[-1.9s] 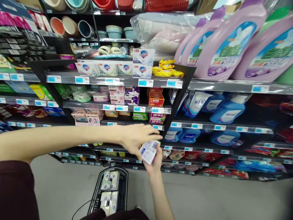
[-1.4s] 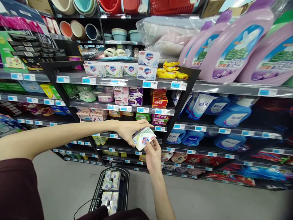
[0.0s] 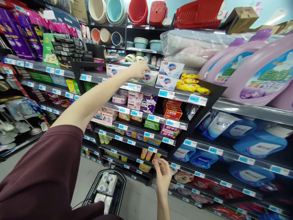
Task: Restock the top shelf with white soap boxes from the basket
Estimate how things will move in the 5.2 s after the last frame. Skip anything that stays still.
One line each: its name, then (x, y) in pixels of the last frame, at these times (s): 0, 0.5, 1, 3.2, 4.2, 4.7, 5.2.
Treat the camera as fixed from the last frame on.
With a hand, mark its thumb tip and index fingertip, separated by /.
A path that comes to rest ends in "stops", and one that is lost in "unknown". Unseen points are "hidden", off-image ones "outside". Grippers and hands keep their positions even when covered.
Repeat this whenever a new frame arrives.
white and green soap box: hidden hidden hidden (86, 163) (128, 72) (127, 73) (128, 75)
left hand: (145, 79)/(149, 72) (138, 75)/(141, 79) (105, 205)/(109, 198) (82, 202)/(82, 204) unknown
right hand: (156, 162)/(158, 160) (151, 168)/(154, 166) (111, 193)/(113, 189) (80, 170)/(90, 159) (127, 75)/(126, 68) (126, 78)/(126, 72) (112, 88)/(113, 86)

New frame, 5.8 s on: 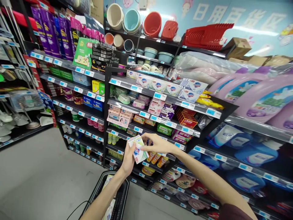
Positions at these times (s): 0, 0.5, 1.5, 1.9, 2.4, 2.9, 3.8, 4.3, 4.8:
white and green soap box: (138, 149) (144, 139) (171, 86) (171, 87) hidden hidden hidden hidden hidden
left hand: (135, 143)/(136, 138) (142, 145)/(141, 137) (130, 159)/(133, 152) (133, 160)/(135, 157) (132, 171)/(135, 169) (123, 211)/(125, 208) (128, 196)/(127, 198) (120, 190)/(115, 197) (118, 189)/(114, 197)
right hand: (141, 149)/(137, 140) (149, 145)/(146, 133) (172, 90)/(172, 84) (171, 91)/(171, 84) (161, 92)/(165, 86) (134, 158)/(130, 154) (136, 182)/(136, 182) unknown

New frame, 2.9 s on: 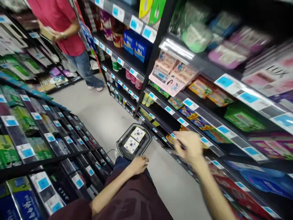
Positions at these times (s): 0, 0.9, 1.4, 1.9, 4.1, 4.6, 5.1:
pair of white and yellow soap boxes: hidden hidden hidden hidden (207, 135) (161, 148) (153, 167)
white and yellow soap box: hidden hidden (140, 138) (139, 138) hidden (136, 126) (140, 136)
white and yellow soap box: hidden hidden hidden hidden hidden (127, 130) (127, 140)
left hand: (147, 165)/(149, 163) (150, 148)/(148, 148) (143, 138)/(139, 140) (142, 137)/(138, 139) unknown
right hand: (178, 142)/(174, 134) (160, 143)/(159, 142) unknown

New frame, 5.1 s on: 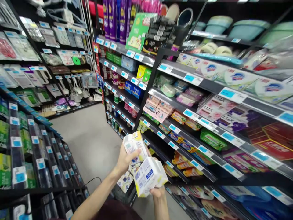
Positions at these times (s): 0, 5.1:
pair of white and yellow soap boxes: (150, 176) (168, 43)
white and yellow soap box: (140, 145) (143, 80)
white and yellow soap box: (131, 148) (139, 87)
left hand: (141, 147)/(137, 138) (142, 85)/(146, 87)
right hand: (153, 183)/(149, 159) (149, 61)/(154, 54)

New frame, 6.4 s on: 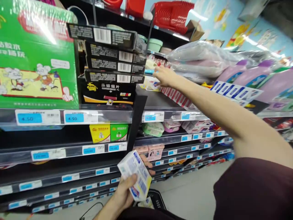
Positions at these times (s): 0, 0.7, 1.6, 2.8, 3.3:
white and yellow soap box: (135, 175) (168, 129) (145, 86) hidden hidden
left hand: (135, 177)/(144, 165) (158, 165)/(148, 143) (152, 175)/(156, 169) outside outside
right hand: (155, 85)/(153, 80) (173, 135)/(166, 111) (147, 91)/(147, 86) unknown

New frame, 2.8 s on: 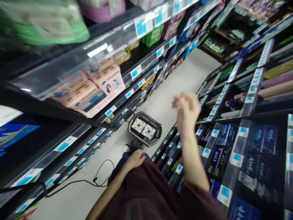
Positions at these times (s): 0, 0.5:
left hand: (144, 156)/(147, 154) (148, 132)/(144, 128)

